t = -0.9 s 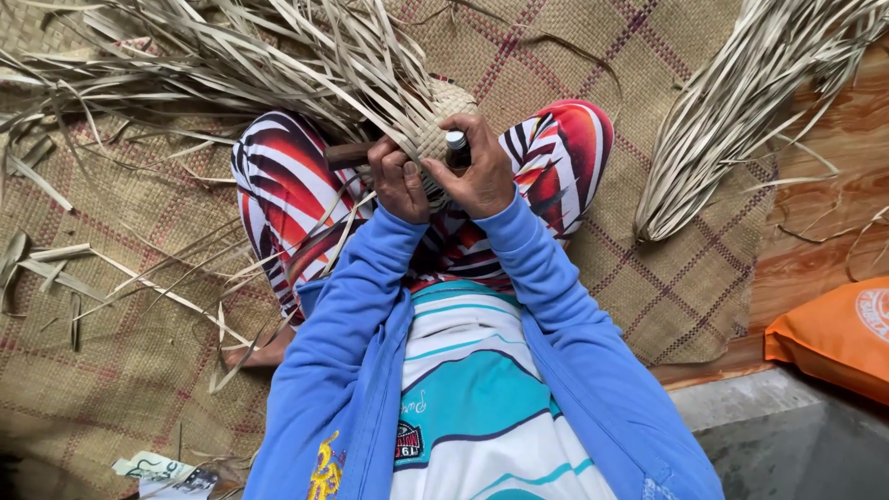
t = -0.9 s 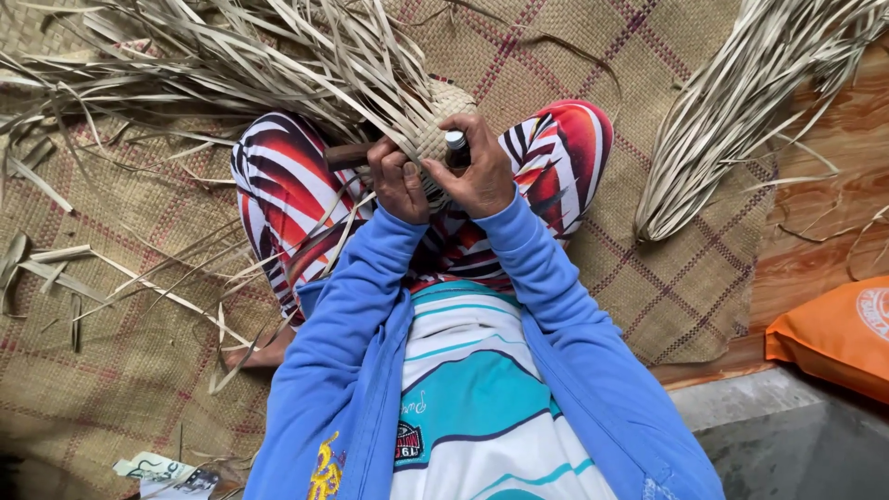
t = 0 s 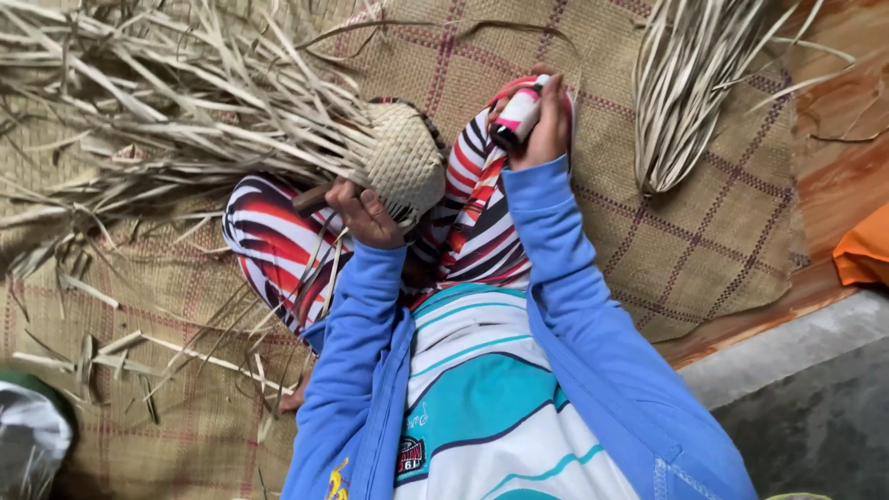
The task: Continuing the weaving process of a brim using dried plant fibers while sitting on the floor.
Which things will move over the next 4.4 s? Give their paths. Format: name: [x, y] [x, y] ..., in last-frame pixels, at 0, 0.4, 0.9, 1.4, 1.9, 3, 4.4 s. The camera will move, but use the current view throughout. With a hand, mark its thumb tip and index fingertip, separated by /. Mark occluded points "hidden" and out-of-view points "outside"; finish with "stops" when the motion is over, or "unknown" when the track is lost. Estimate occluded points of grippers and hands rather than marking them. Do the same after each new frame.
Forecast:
small dark bottle with white and pink label: [520, 112] [450, 132] [445, 126] [436, 117] [439, 136] [411, 146] [425, 153]
left hand: [370, 193]/[357, 175] [378, 189]/[374, 189] [381, 188]/[379, 182] [388, 184]/[388, 185] [388, 186]/[389, 190] [376, 184]/[387, 185] [381, 177]/[392, 172]
right hand: [562, 78]/[540, 65] [452, 99]/[450, 83] [437, 87]/[434, 78] [423, 70]/[419, 62] [434, 92]/[428, 85] [423, 98]/[415, 88] [446, 123]/[439, 105]

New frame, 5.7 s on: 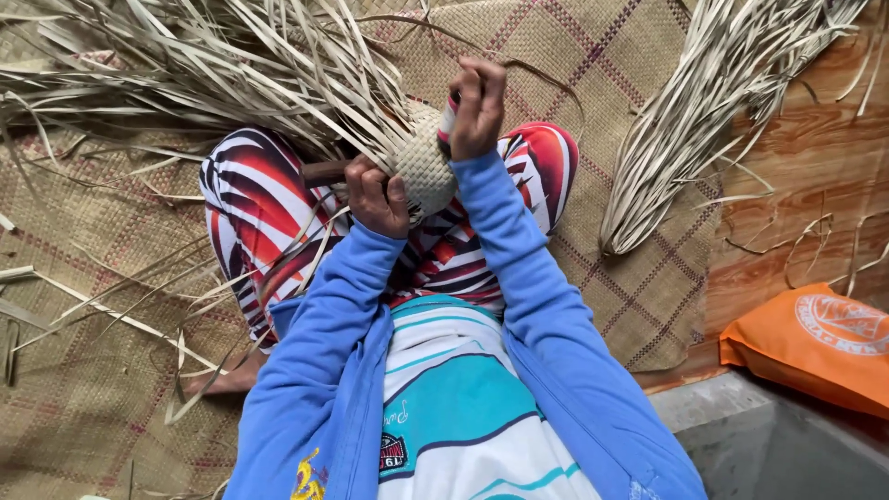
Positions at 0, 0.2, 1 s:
small dark bottle with white and pink label: [453, 118] [456, 147] [443, 122]
right hand: [469, 79]/[464, 67] [470, 103]/[461, 93] [459, 79]/[453, 68]

